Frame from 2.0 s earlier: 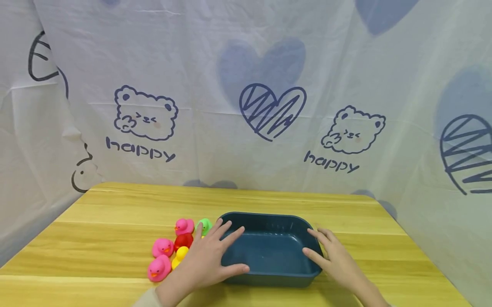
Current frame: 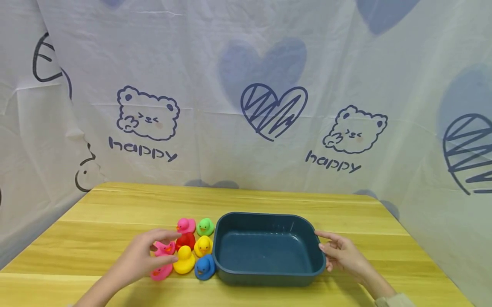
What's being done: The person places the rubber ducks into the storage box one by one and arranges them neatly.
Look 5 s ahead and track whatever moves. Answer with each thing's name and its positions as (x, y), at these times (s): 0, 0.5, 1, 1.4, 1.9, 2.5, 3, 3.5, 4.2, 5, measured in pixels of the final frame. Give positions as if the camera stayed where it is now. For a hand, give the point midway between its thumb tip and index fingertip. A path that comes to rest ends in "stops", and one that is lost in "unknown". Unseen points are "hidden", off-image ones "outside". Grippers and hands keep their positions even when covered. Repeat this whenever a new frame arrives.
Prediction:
pink rubber duck: (161, 270) (161, 270) (161, 268) (161, 271) (164, 264) (177, 250) (195, 239) (219, 228) (253, 219) (284, 218)
left hand: (183, 242) (169, 249) (165, 259) (165, 263) (168, 254) (180, 243) (196, 235) (219, 225) (249, 213) (277, 211)

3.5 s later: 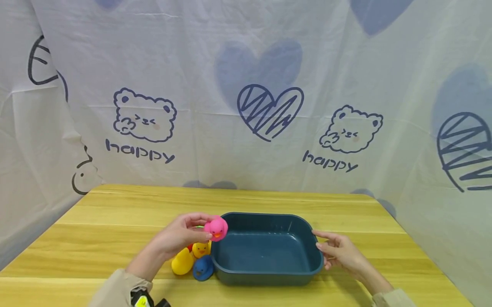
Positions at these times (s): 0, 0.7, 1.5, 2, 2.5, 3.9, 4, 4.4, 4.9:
pink rubber duck: (217, 229) (250, 219) (281, 218) (290, 223) (292, 229) (295, 238) stops
left hand: (217, 225) (247, 213) (274, 211) (283, 215) (285, 221) (283, 230) (283, 230) (281, 228) (281, 222)

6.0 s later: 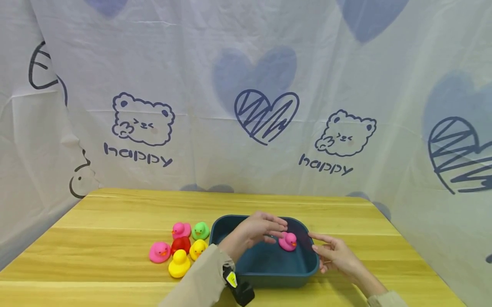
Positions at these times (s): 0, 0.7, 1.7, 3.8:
left hand: (283, 223) (277, 226) (232, 224) (182, 248)

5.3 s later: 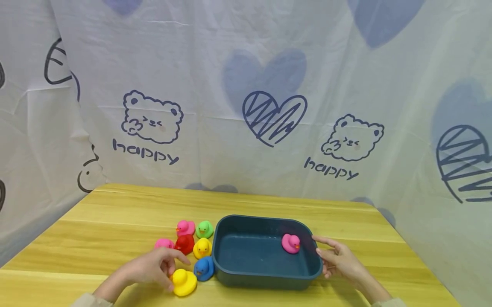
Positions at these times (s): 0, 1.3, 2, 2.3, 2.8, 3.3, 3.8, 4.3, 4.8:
yellow rubber duck: (184, 282) (186, 279) (201, 254) (208, 244) (225, 230) (243, 225) (256, 225) (267, 229) (270, 235)
left hand: (184, 270) (187, 272) (198, 249) (205, 241) (223, 228) (241, 223) (252, 223) (262, 226) (265, 230)

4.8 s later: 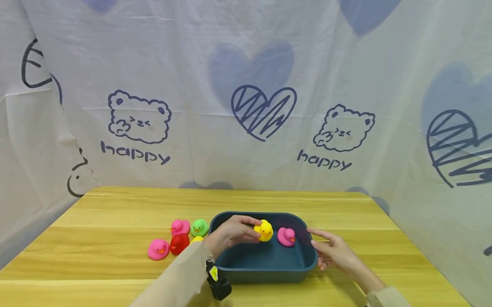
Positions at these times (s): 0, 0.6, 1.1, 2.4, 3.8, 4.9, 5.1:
yellow rubber duck: (264, 230) (263, 236) (264, 238) (271, 238) stops
left hand: (259, 225) (258, 231) (258, 234) (256, 231) (251, 217) (216, 222) (210, 224)

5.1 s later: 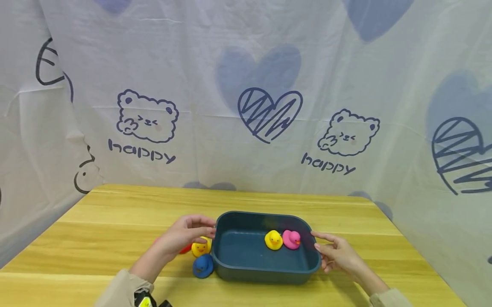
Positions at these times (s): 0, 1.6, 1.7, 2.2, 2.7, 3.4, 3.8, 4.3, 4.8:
blue rubber duck: (203, 266) (203, 266) (203, 266) (204, 269) (203, 269) (197, 258) (199, 250) (204, 239) (223, 230)
left hand: (215, 223) (203, 257) (203, 258) (205, 261) (203, 259) (198, 251) (201, 243) (208, 235) (224, 227)

